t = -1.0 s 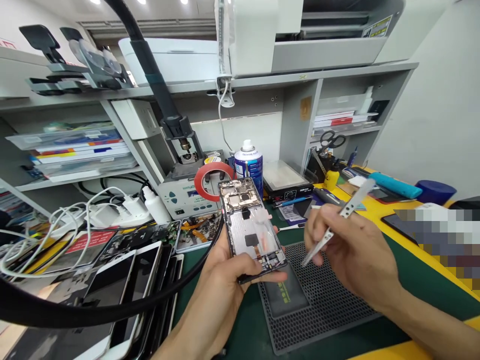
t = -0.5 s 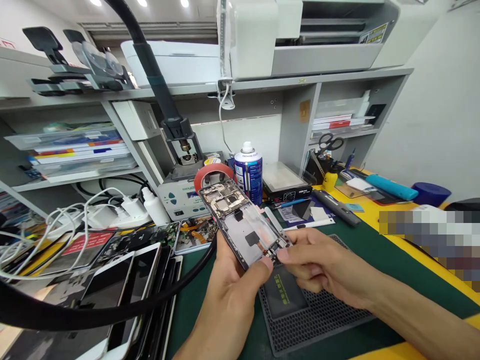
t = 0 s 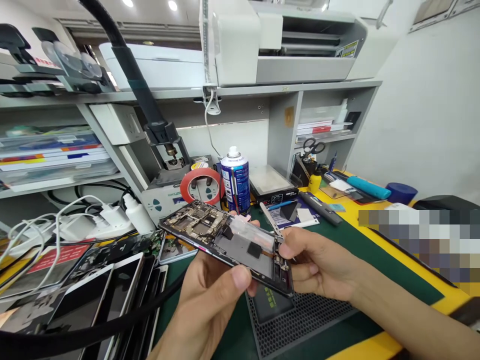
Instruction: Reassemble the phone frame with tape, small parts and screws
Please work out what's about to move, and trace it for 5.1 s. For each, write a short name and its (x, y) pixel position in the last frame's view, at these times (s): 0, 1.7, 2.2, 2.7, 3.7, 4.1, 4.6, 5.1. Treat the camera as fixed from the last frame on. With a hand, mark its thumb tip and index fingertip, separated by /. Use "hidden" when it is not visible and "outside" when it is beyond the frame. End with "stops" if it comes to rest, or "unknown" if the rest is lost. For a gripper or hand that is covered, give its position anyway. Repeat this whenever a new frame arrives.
opened phone frame: (229, 245) (209, 262) (210, 260) (214, 249) (240, 258) (242, 261) (242, 258) (230, 251)
metal tweezers: (272, 224) (279, 219) (280, 218) (279, 219) (307, 256) (311, 264) (310, 266) (322, 317)
right hand: (279, 255)/(283, 252) (278, 247)/(273, 246) (276, 244)/(270, 249) (276, 247)/(277, 251) (267, 274)/(269, 290) (267, 286)/(270, 297) (267, 291)/(265, 289) (280, 300)/(277, 290)

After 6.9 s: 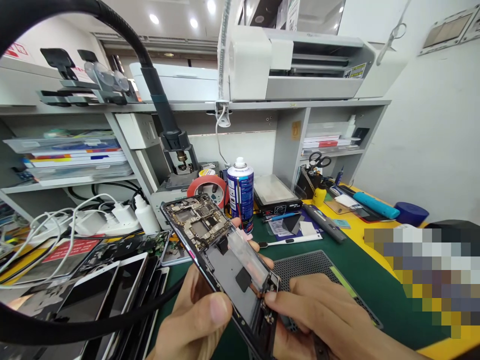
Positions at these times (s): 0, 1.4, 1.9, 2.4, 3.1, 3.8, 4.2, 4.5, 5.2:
opened phone frame: (223, 262) (226, 246) (220, 246) (193, 237) (187, 235) (185, 235) (190, 237) (203, 236) (206, 243)
metal tweezers: hidden (273, 263) (278, 259) (266, 257) (272, 274) stops
small black and silver phone part: hidden outside outside outside outside outside (225, 301) (230, 280) (222, 292)
left hand: (215, 295)/(237, 245) (202, 236)/(250, 239) (200, 235)/(246, 240) (169, 226)/(216, 228) (162, 227)/(208, 224) (161, 226)/(206, 224) (166, 227)/(212, 224) (178, 227)/(221, 224) (176, 234)/(231, 232)
right hand: (281, 307)/(270, 302) (286, 264)/(289, 269) (279, 257)/(287, 254) (271, 258)/(270, 255) outside outside (222, 314)/(219, 294) (231, 290)/(235, 274) (231, 305)/(230, 298)

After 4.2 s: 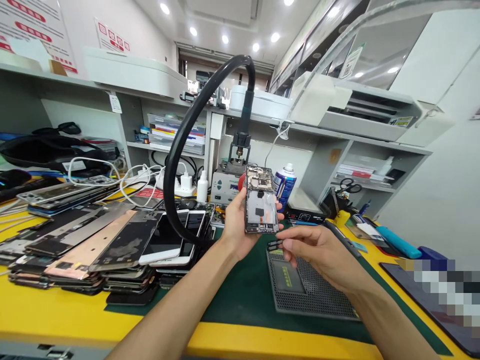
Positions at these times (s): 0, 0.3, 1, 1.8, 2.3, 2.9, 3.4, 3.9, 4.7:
opened phone frame: (261, 200) (267, 202) (273, 205) (273, 203) (273, 204) (274, 205) (275, 205) (274, 207) (280, 204)
small black and silver phone part: (275, 245) (276, 237) (271, 241) (265, 254) (269, 254) (273, 251) (266, 260) (280, 242) (305, 236)
left hand: (248, 189)/(277, 196) (253, 192)/(281, 198) (256, 194)/(290, 203) (254, 195)/(291, 203) (255, 194)/(292, 205) (256, 194)/(292, 205) (257, 194)/(294, 204) (258, 194)/(292, 205) (261, 194)/(298, 202)
right hand: (283, 242)/(274, 238) (286, 235)/(283, 232) (283, 244)/(282, 241) (283, 269)/(274, 266) (287, 267)/(281, 264) (291, 263)/(283, 263) (291, 277)/(278, 275) (294, 251)/(294, 246) (317, 245)/(319, 235)

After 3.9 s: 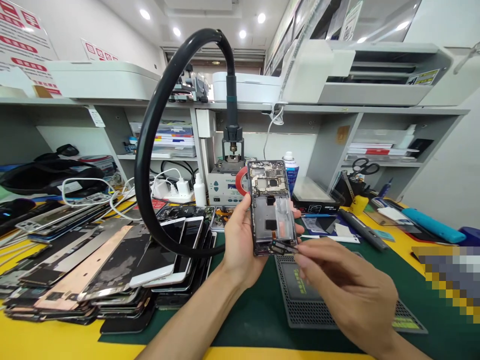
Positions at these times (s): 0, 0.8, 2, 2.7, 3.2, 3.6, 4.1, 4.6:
small black and silver phone part: (283, 248) (314, 238) (279, 251) (278, 249) (277, 249) stops
right hand: (301, 259)/(299, 255) (329, 250)/(330, 239) (296, 259)/(290, 251) (295, 251)/(289, 246) (294, 252)/(287, 246) (292, 250)/(286, 244) (291, 253)/(282, 247) (291, 254)/(282, 248)

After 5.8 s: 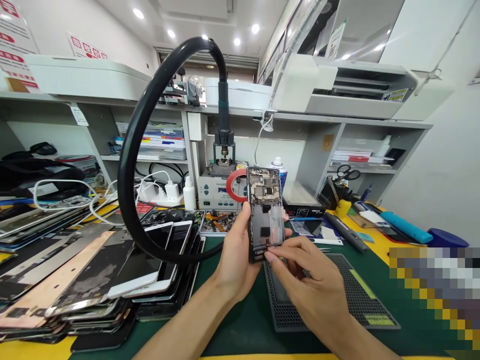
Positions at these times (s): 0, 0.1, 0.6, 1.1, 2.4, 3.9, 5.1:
opened phone frame: (265, 212) (267, 213) (265, 207) (295, 197) (280, 217) (280, 200) (276, 206)
small black and silver phone part: (260, 253) (260, 253) (262, 248) (285, 239) (284, 246) stops
left hand: (247, 202)/(281, 208) (249, 202)/(283, 207) (247, 203)/(282, 205) (288, 242)/(284, 248) (281, 244)/(281, 250) (290, 248)/(280, 261) (291, 239)/(279, 264)
right hand: (273, 256)/(267, 254) (274, 255)/(268, 253) (270, 243)/(276, 233) (292, 236)/(286, 233) (289, 243)/(283, 242) (291, 243)/(282, 243) (289, 246)/(284, 244)

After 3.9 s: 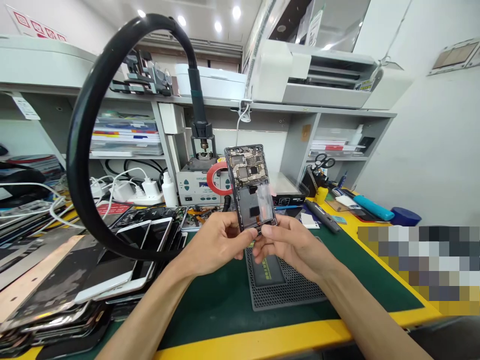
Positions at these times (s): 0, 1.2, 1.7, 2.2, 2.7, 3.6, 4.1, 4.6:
opened phone frame: (252, 190) (249, 196) (248, 196) (248, 197) (249, 199) stops
left hand: (261, 235)/(252, 248) (263, 226)/(252, 251) (261, 226)/(253, 250) (260, 224)/(256, 248) (258, 227)/(258, 244) (257, 228)/(252, 251) (263, 230)/(260, 255) (264, 230)/(255, 251)
right hand: (261, 230)/(255, 231) (259, 233)/(257, 232) (265, 239)/(258, 233) (264, 239)/(258, 232) (262, 236)/(256, 229) (263, 238)/(257, 230) (264, 230)/(260, 231) (261, 229)/(259, 231)

